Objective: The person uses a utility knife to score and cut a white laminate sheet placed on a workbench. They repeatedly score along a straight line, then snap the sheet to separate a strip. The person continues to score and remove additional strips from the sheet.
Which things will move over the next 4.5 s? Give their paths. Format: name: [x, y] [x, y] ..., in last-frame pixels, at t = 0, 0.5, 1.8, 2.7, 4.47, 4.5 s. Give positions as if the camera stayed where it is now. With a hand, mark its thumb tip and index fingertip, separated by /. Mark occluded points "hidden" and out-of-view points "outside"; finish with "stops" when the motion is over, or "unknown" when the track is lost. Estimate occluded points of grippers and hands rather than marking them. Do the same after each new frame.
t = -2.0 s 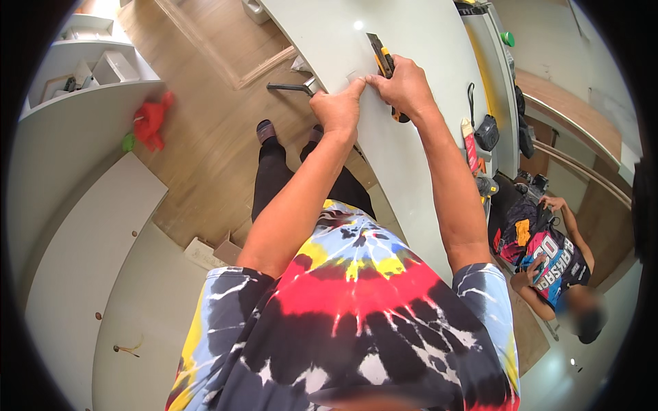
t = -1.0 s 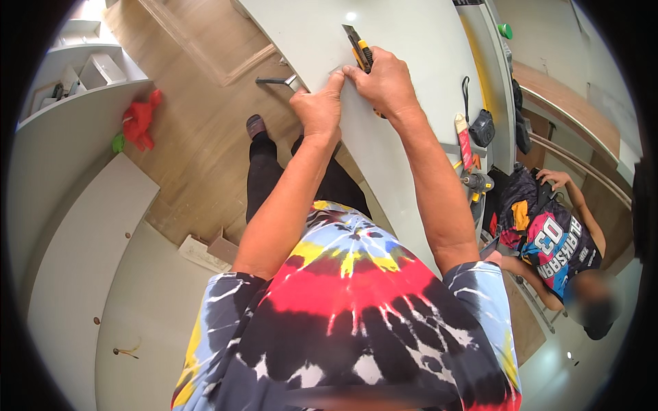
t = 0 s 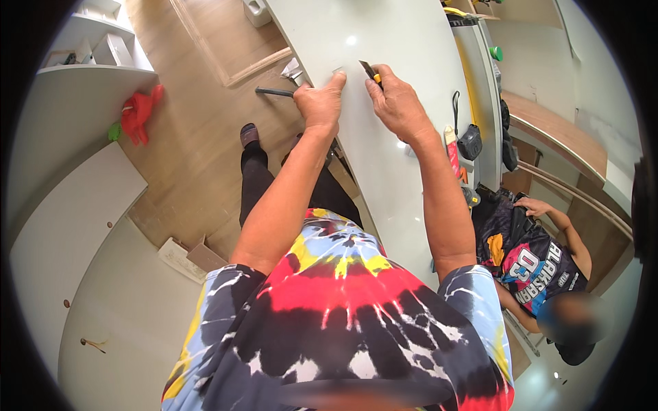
black and yellow utility knife: [378, 80] [424, 74] [422, 54] [421, 54] [339, 86] [339, 85]
left hand: [341, 73]/[332, 74] [342, 75]/[330, 76] [337, 74]/[327, 77] [335, 70]/[326, 75] [329, 82]/[324, 82] [329, 83]/[324, 84]
right hand: [367, 78]/[374, 78] [373, 69]/[361, 63] [368, 63]/[356, 59] [363, 63]/[355, 59] [339, 91]/[349, 99] [338, 93]/[349, 100]

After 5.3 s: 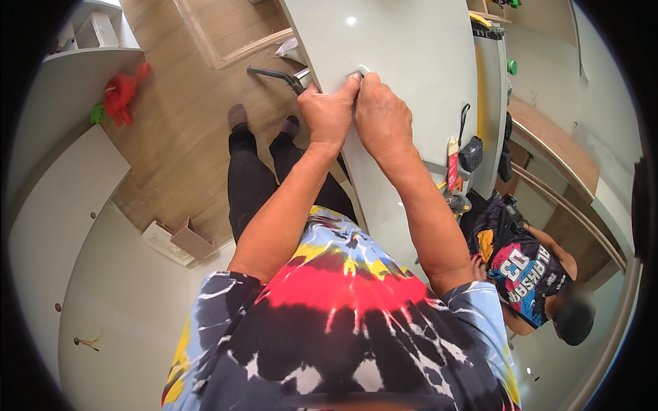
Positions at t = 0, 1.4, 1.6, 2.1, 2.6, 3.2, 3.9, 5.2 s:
black and yellow utility knife: [363, 77] [372, 77] [374, 74] [372, 73] [375, 79] [377, 87] [371, 77] [372, 72]
right hand: [362, 92]/[369, 95] [368, 83]/[378, 93] [370, 83]/[381, 91] [371, 80]/[382, 86] [363, 75]/[376, 79] [373, 97]/[380, 98] [368, 88]/[376, 91] [375, 87]/[382, 90]

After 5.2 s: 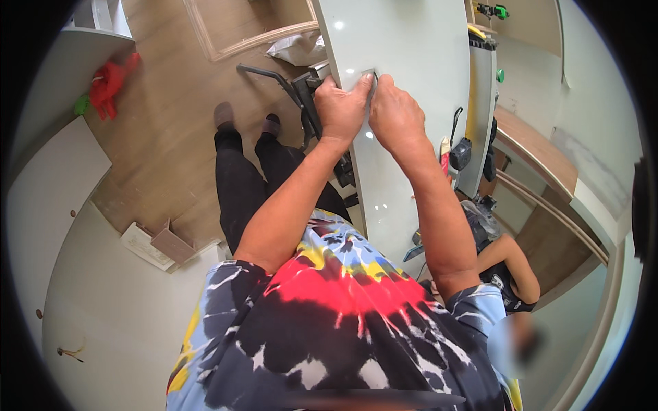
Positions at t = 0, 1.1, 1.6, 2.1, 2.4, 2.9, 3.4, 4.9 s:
black and yellow utility knife: [376, 79] [382, 92] [376, 89] [374, 86] [373, 83] [381, 92] stops
left hand: [369, 76]/[358, 76] [365, 79]/[354, 76] [365, 81]/[352, 78] [366, 81]/[353, 77] [367, 85]/[350, 79] [367, 86]/[353, 80] [366, 87]/[352, 81] [370, 92]/[355, 85]

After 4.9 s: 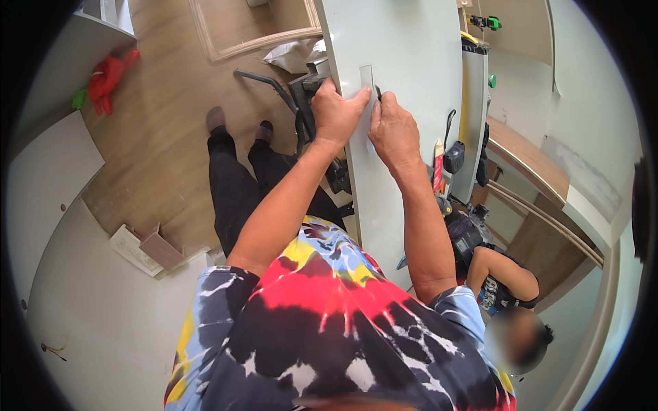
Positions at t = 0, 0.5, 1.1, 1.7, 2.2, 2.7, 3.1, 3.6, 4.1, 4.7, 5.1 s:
black and yellow utility knife: [378, 96] [376, 97] [374, 93] [373, 96] [375, 102] [373, 101] [374, 134] [375, 171] [375, 201] [369, 191] [369, 188]
right hand: [375, 104]/[383, 109] [376, 109]/[382, 113] [373, 104]/[379, 109] [371, 105]/[379, 112] [373, 112]/[381, 117] [370, 112]/[377, 117] [362, 106]/[361, 111] [357, 136]/[365, 113] [371, 190]/[371, 184] [358, 178]/[374, 174] [358, 176]/[371, 172]

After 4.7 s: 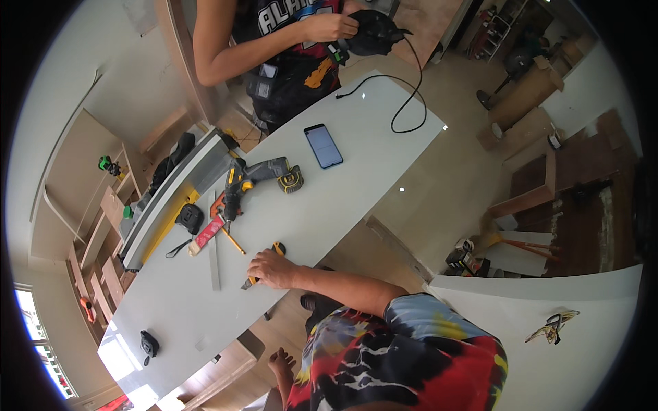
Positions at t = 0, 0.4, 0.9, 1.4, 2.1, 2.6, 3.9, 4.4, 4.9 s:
black and yellow utility knife: [267, 263] [266, 264] [265, 266] [265, 266] [246, 289] [209, 331] [157, 330] [157, 326] [155, 324]
left hand: [279, 348]/[281, 351] [286, 345]/[288, 348] [297, 328]/[296, 336] [301, 318]/[301, 322] [246, 352]/[251, 353] [219, 347]/[230, 345] [199, 336]/[211, 336] [198, 341]/[203, 340] [198, 341]/[203, 339]
right hand: [261, 285]/[250, 276] [260, 285]/[250, 278] [318, 238]/[313, 232] [298, 263]/[288, 253] [253, 290]/[241, 281] [214, 332]/[211, 326] [187, 340]/[185, 336] [184, 337]/[183, 334] [182, 336]/[182, 334]

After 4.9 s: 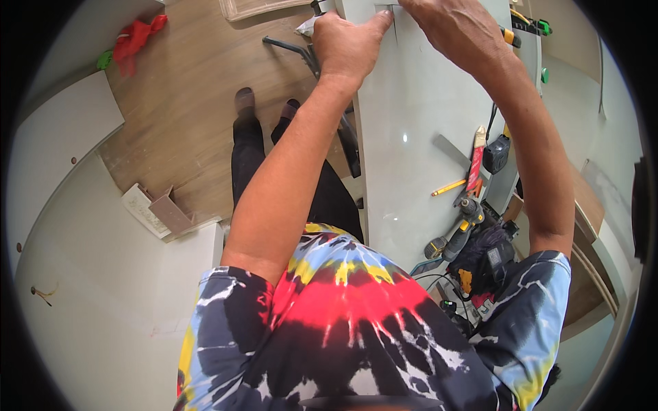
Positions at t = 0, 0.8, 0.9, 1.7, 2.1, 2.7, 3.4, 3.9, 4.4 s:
black and yellow utility knife: [508, 37] [512, 27] [511, 31] [492, 31] [497, 33] [455, 94] [395, 172] [381, 161] [356, 131]
left hand: [384, 13]/[372, 16] [382, 18]/[362, 22] [381, 19]/[361, 24] [347, 12]/[349, 34] [361, 18]/[361, 30] [357, 26]/outside [359, 35]/[356, 6] [343, 12]/outside [333, 11]/outside
right hand: [426, 10]/[424, 10] [419, 12]/[422, 13] [419, 12]/[422, 13] [408, 14]/[409, 13] [414, 14]/[410, 9] outside/[492, 0] [400, 144]/[388, 129] [378, 142]/[371, 136] [361, 102]/[355, 101]

